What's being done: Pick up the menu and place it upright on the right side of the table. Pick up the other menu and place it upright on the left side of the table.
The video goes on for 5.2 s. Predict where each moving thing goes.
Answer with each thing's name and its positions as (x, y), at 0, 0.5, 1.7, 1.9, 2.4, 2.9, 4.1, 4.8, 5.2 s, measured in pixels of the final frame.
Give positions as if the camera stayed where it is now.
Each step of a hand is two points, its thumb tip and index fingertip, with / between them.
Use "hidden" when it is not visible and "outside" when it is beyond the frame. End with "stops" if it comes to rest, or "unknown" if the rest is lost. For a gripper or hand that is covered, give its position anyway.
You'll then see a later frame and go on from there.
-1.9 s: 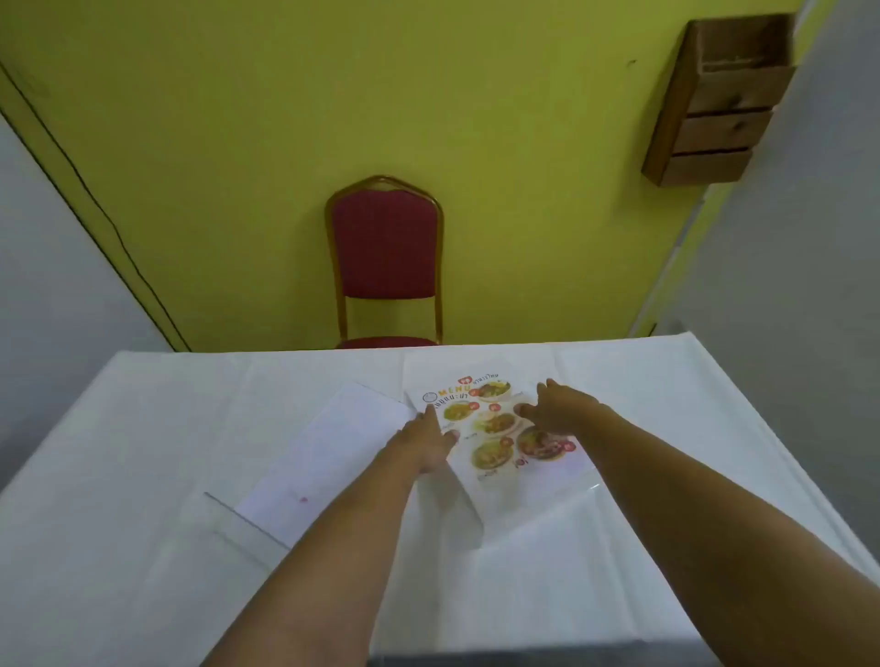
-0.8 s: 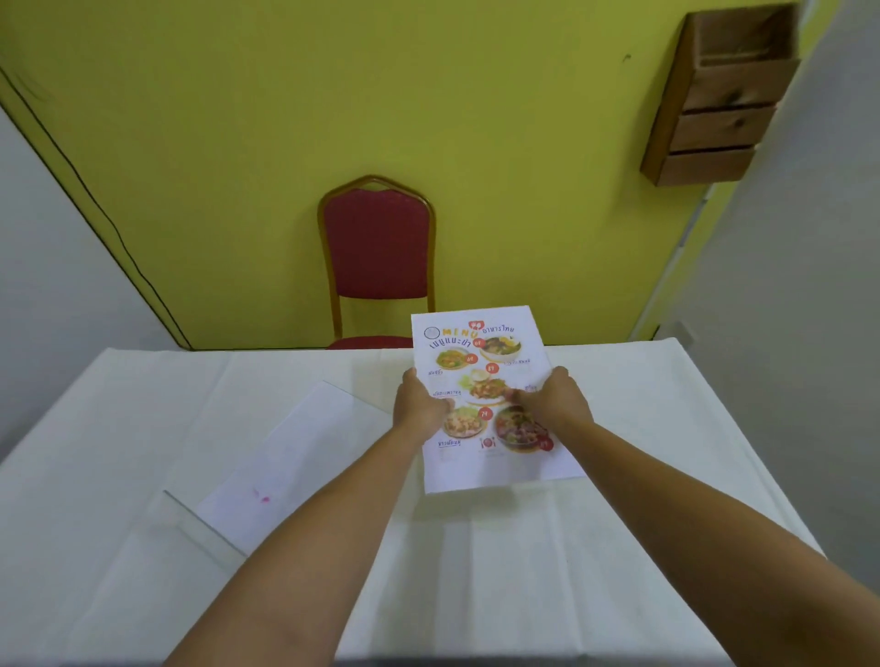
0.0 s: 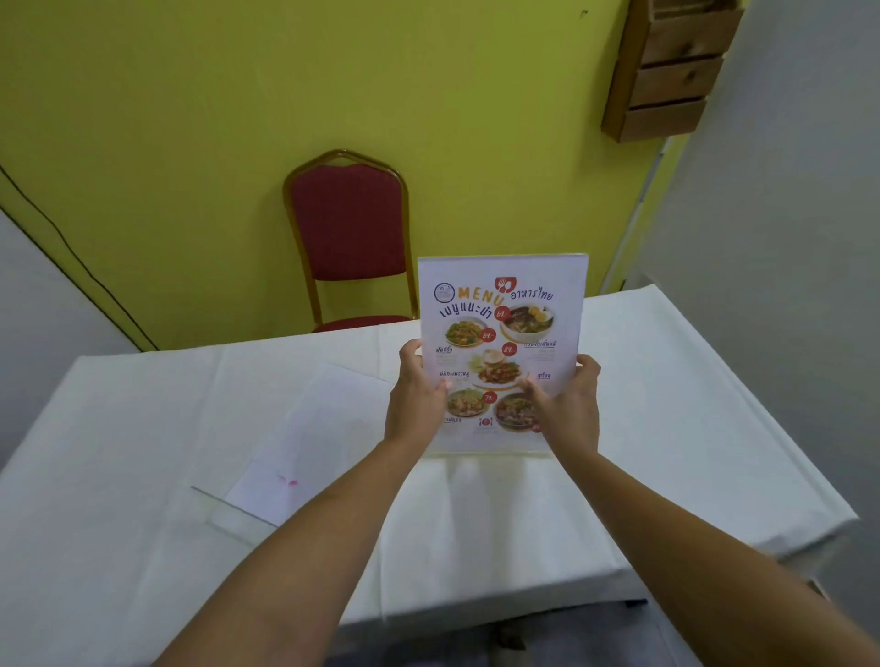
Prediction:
Thai food menu in acrylic stand: (498, 362) (498, 385) (453, 386) stops
Chinese food menu in acrylic stand: (314, 447) (314, 447) (314, 447) (310, 449) (278, 423) (220, 427) (151, 409) (107, 428) (93, 422)
left hand: (445, 382)/(423, 347) (437, 408)/(418, 359) (298, 471)/(257, 430) (297, 466)/(254, 426) (280, 448)/(232, 422) (277, 286)/(243, 239) (162, 295)/(124, 236) (79, 318)/(78, 284) (25, 357)/outside
right hand: (522, 377)/(569, 358) (528, 394)/(571, 375) (342, 466)/(387, 459) (356, 447)/(384, 454) (324, 451)/(350, 388) (287, 432)/(302, 374) (220, 440)/(207, 381) (130, 443)/(152, 365) (149, 440)/(215, 339)

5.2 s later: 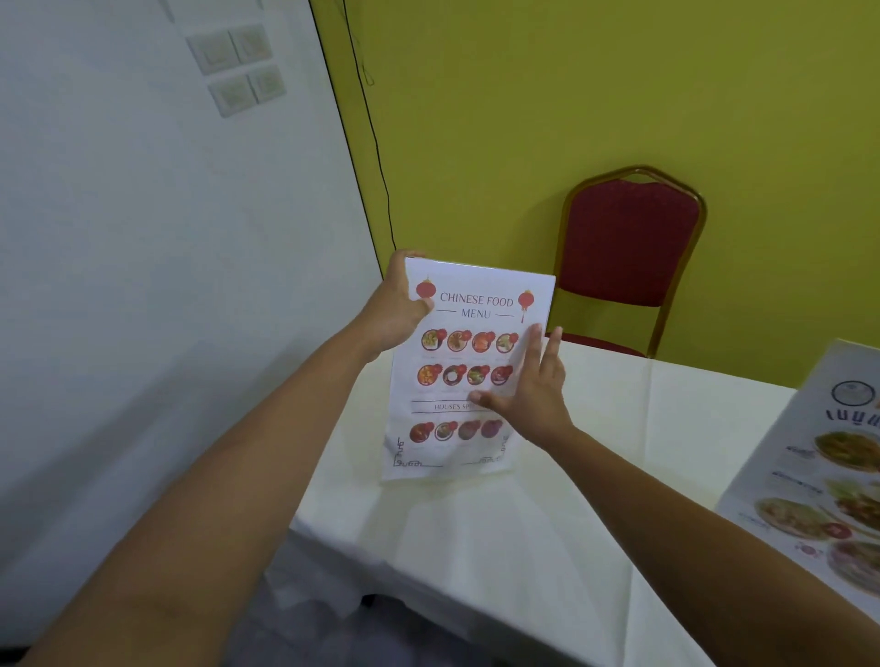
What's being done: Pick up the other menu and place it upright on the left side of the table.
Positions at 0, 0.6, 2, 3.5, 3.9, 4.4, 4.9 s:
Chinese food menu in acrylic stand: (463, 369) (519, 371) (596, 395) (398, 294) stops
left hand: (427, 298)/(422, 258) (482, 327)/(438, 261) (557, 414)/(517, 366) (373, 316)/(345, 305) (376, 323)/(346, 302) (415, 386)/(376, 360) (615, 478)/(574, 426)
right hand: (467, 394)/(535, 327) (524, 393)/(603, 320) (619, 438)/(697, 392) (423, 320)/(461, 273) (431, 325)/(462, 273) (484, 377)/(521, 341) (687, 537)/(742, 503)

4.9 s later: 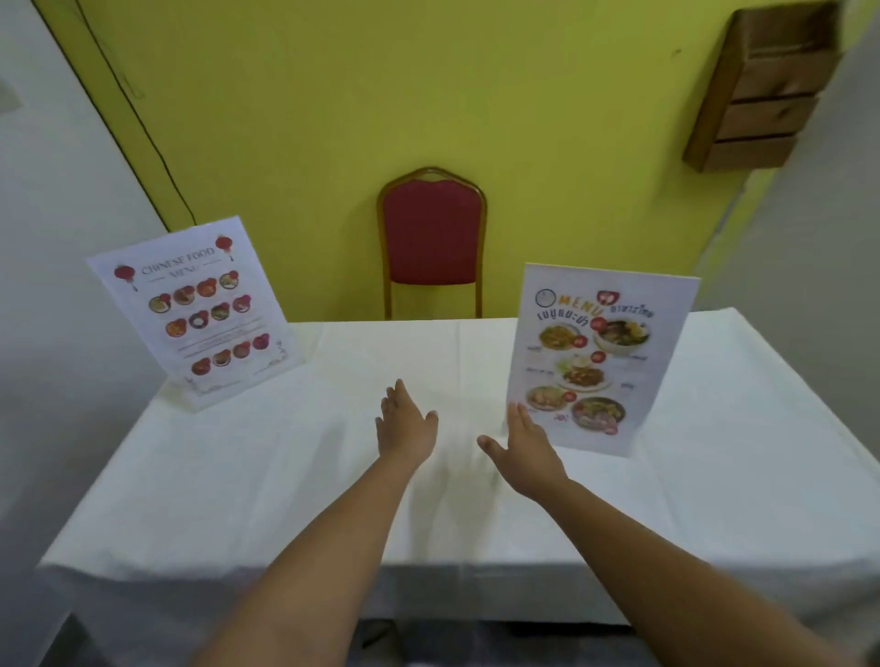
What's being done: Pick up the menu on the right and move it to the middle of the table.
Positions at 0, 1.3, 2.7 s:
Thai food menu in acrylic stand: (588, 363) (639, 321) (714, 301)
left hand: (430, 411)/(393, 381) (593, 326)/(580, 304) (661, 299)/(653, 276)
right hand: (481, 434)/(515, 398) (674, 352)/(699, 348) (766, 329)/(778, 324)

